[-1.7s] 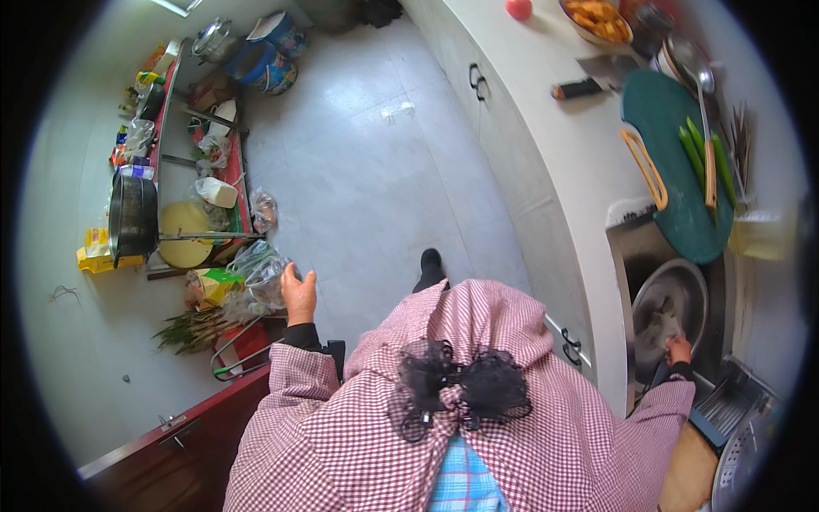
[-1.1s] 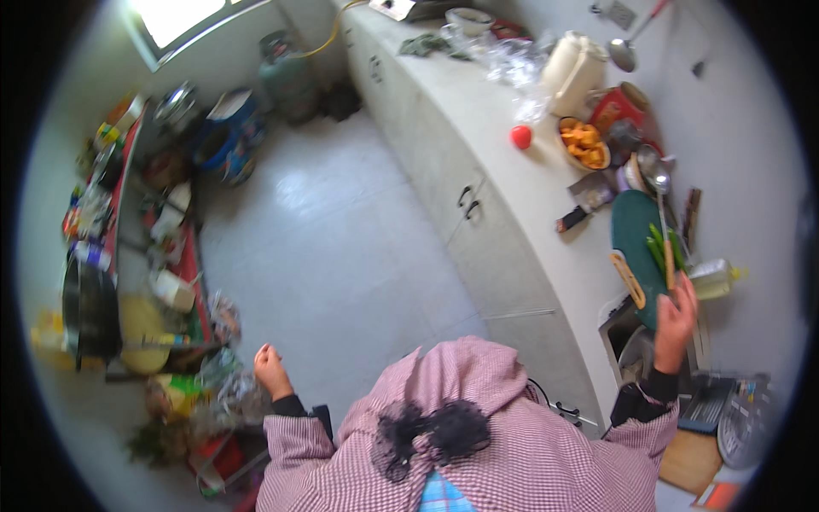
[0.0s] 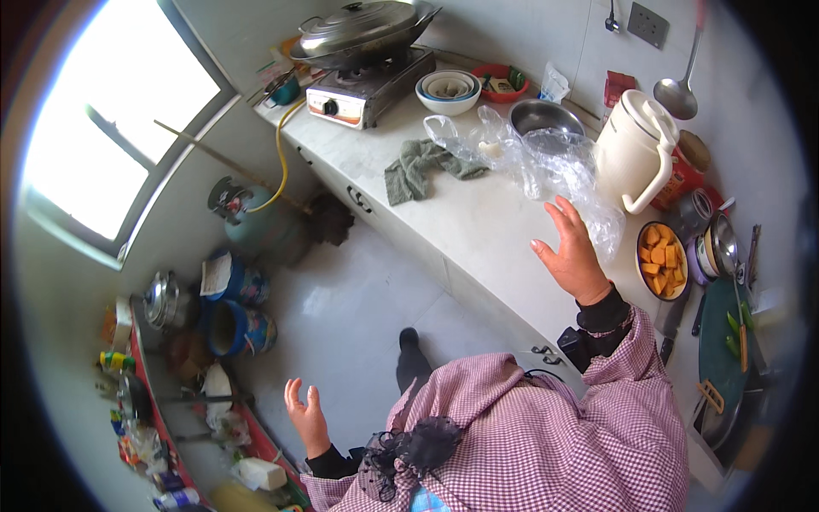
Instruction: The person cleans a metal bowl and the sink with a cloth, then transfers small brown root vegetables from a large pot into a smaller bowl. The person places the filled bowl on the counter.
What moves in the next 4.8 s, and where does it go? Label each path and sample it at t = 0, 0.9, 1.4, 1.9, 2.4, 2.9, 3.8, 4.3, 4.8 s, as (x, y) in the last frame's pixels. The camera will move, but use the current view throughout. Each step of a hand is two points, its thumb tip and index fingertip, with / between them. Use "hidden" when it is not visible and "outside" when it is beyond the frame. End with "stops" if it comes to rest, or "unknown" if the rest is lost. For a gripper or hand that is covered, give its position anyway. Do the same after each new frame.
small white food piece: (489, 150) (489, 150) (491, 157) (484, 105) (437, 63) (369, 4) (358, 13) stops
left hand: (311, 389)/(300, 381) (347, 194)/(347, 179) (346, 183)/(348, 170) (361, 163)/(366, 153) (379, 157)/(384, 145) (341, 165)/(343, 155) (394, 159)/(401, 139) (458, 171)/(470, 139) (450, 153)/(455, 146)
right hand: (538, 244)/(550, 206) (511, 163)/(513, 157) (503, 165)/(503, 165) (495, 126)/(492, 118) (453, 82)/(446, 69) (379, 7)/(380, 6) (547, 187)/(576, 163) (567, 212)/(609, 196) (551, 186)/(555, 197)

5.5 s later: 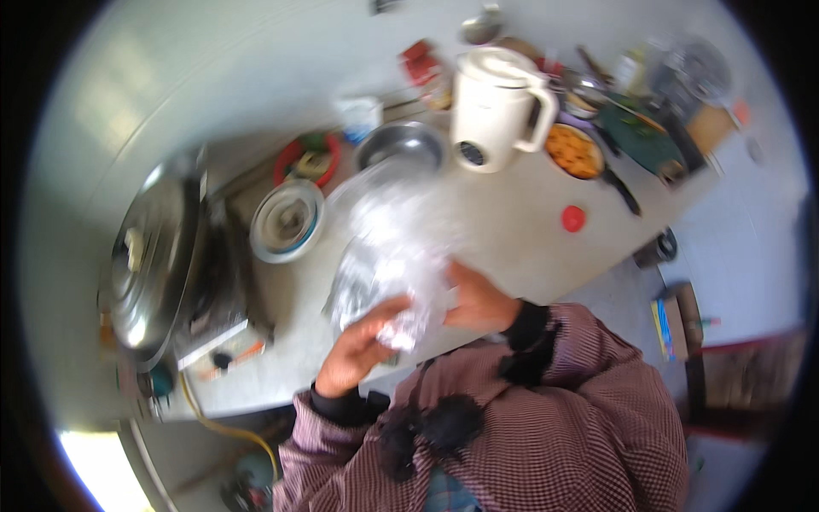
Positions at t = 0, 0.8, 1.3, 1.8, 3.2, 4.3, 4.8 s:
crumpled clear plastic bags: (394, 256) (612, 364) (606, 483) outside hidden hidden hidden
left hand: (394, 350)/(407, 325) (433, 327)/(430, 298) (643, 443)/(650, 425) (675, 488)/(676, 484) outside unknown
right hand: (427, 316)/(423, 274) (636, 422)/(632, 428) outside outside unknown

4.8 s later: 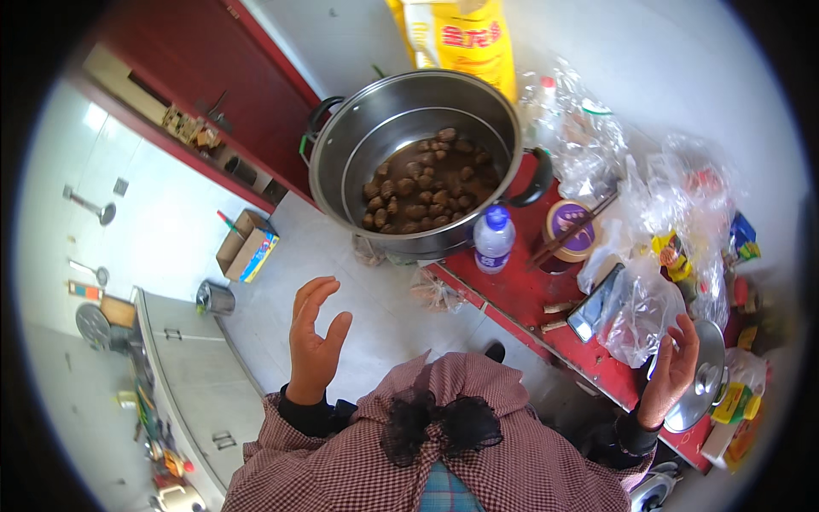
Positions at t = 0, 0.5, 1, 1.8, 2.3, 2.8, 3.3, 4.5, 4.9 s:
metal bowl: hidden outside outside outside outside outside outside (179, 461) (229, 369)
left hand: (343, 317)/(337, 288) (238, 410)/(240, 414) (244, 475)/(237, 486) outside outside outside outside outside (211, 455)/(217, 451)
right hand: (669, 341)/(684, 321) (402, 295)/(407, 263) (212, 325)/(202, 309) (189, 371)/(181, 368) (187, 440)/(183, 441) (188, 475)/(190, 475) outside (205, 465)/(208, 464) (272, 385)/(276, 386)

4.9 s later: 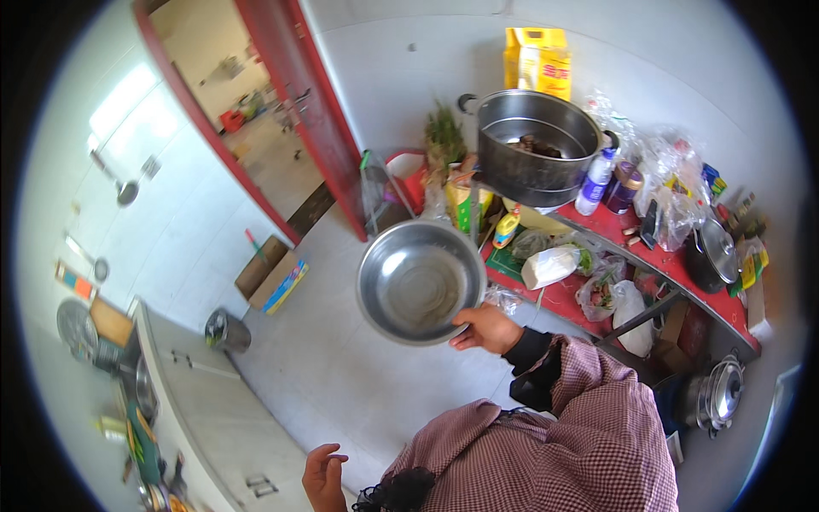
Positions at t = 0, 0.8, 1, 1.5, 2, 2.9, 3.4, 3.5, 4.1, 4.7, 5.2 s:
metal bowl: (421, 283) (563, 88) (556, 88) (514, 75) (485, 63) (500, 77) (500, 77) (499, 77) (498, 77) (499, 77) (505, 81)
round brown taro root: hidden hidden hidden hidden (554, 179) (546, 100) (510, 105) (510, 104) (510, 103) (510, 104) (507, 111)
handful of brown taro roots: hidden hidden hidden hidden hidden hidden hidden hidden (544, 198) (552, 165) (510, 104)
left hand: (340, 460)/(345, 454) (448, 146)/(450, 135) (478, 101)/(480, 106) (492, 89)/(500, 95) (465, 80)/(470, 82) (483, 93)/(486, 98) stops
right hand: (455, 313)/(450, 322) (598, 124)/(602, 102) (579, 120)/(573, 126) (546, 99)/(539, 114) (552, 182)/(558, 176) (550, 96)/(554, 93) (549, 197)/(551, 181) (546, 202)/(550, 184) (544, 204)/(552, 200) (552, 167)/(554, 169) (536, 86)/(544, 81)

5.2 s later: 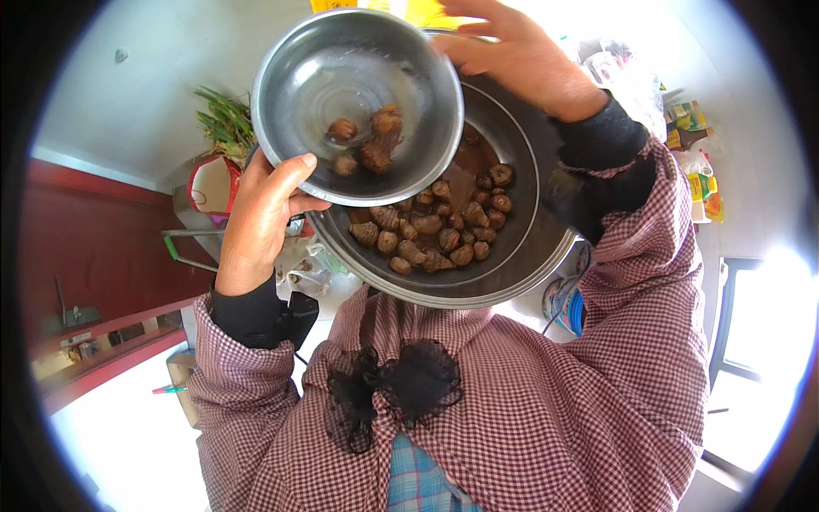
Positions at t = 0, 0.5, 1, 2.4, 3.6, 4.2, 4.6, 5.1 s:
metal bowl: (357, 108) (337, 120) (317, 127) (358, 105) (497, 56) (393, 63) (298, 87) (237, 149)
round brown taro root: (375, 156) (367, 164) (343, 168) (378, 151) hidden hidden hidden (291, 182)
handful of brown taro roots: (371, 128) (378, 133) (352, 135) (383, 120) hidden (404, 83) (353, 106) (299, 138)
handful of brown taro roots: hidden hidden (487, 190) (509, 130) hidden hidden hidden (273, 129)
left hand: (301, 153)/(311, 139) (267, 171)/(284, 157) (265, 211)/(261, 178) (313, 184)/(307, 142) (388, 136)/(364, 11) (331, 143)/(323, 82) (229, 168)/(242, 152) (191, 246)/(200, 217)
right hand: (441, 62)/(442, 23) (487, 205)/(477, 169) (486, 218)/(488, 192) (502, 170)/(477, 141) (402, 92)/(460, 8) (387, 126)/(428, 22) (488, 51)/(493, 33) (400, 157)/(386, 109)

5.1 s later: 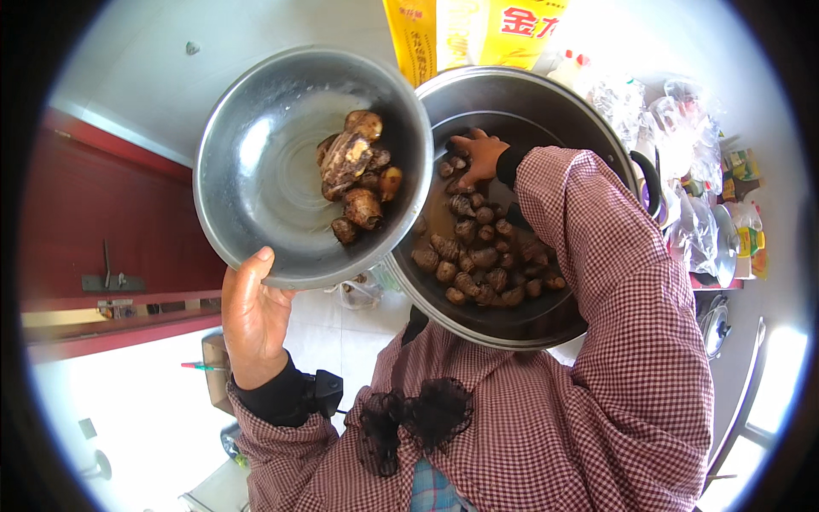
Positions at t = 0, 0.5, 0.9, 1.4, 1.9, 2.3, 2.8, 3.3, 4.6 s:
metal bowl: (312, 168) (315, 175) (319, 182) (323, 187) (344, 177) (378, 164) (427, 178) (385, 159) (385, 181)
round brown taro root: (362, 207) (365, 215) (368, 223) (373, 227) (390, 223) (414, 216) (457, 232) (423, 208) (423, 223)
handful of brown taro roots: (374, 166) (376, 178) (380, 186) (387, 191) (407, 189) (434, 191) (483, 205) (447, 177) (446, 200)
handful of brown taro roots: (349, 154) (352, 161) (357, 168) (362, 174) (386, 166) (422, 162) (475, 179) (425, 152) (427, 172)
handful of brown taro roots: hidden hidden hidden (463, 218) (499, 188) (524, 180) (422, 143) (353, 170) (357, 186)
left hand: (257, 251)/(269, 225) (262, 261)/(268, 233) (270, 266)/(281, 239) (276, 272)/(289, 244) (290, 253)/(304, 227) (322, 230)/(328, 203) (359, 222)/(373, 198) (320, 221)/(338, 196) (343, 228)/(355, 200)
right hand: (466, 189)/(457, 139) (466, 243)/(447, 190) (480, 247)/(449, 217) (480, 222)/(453, 218) (511, 205)/(491, 187) (536, 191)/(519, 168) (428, 146)/(416, 74) (510, 251)/(488, 194) (508, 241)/(496, 206)

